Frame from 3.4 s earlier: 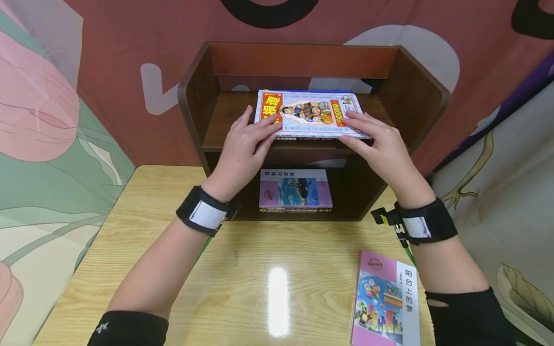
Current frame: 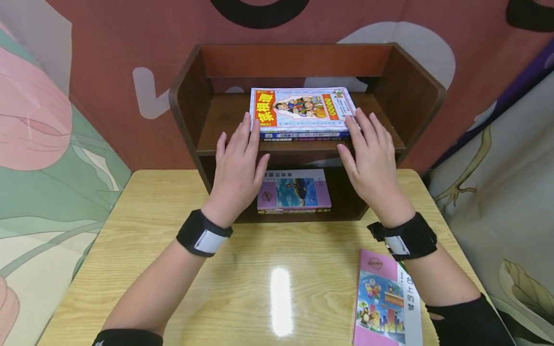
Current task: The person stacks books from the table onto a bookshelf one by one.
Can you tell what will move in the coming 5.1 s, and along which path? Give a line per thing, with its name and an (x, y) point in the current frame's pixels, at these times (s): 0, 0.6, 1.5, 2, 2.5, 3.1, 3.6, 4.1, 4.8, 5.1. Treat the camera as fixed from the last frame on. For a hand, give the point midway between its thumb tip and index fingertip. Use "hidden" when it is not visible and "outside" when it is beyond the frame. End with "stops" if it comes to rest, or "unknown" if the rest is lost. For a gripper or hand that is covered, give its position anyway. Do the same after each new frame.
pink and white book with cartoon city: (388, 302) (388, 302) (388, 302) (386, 301) (361, 283) (326, 270) (316, 273) (314, 275) (307, 275) (305, 272)

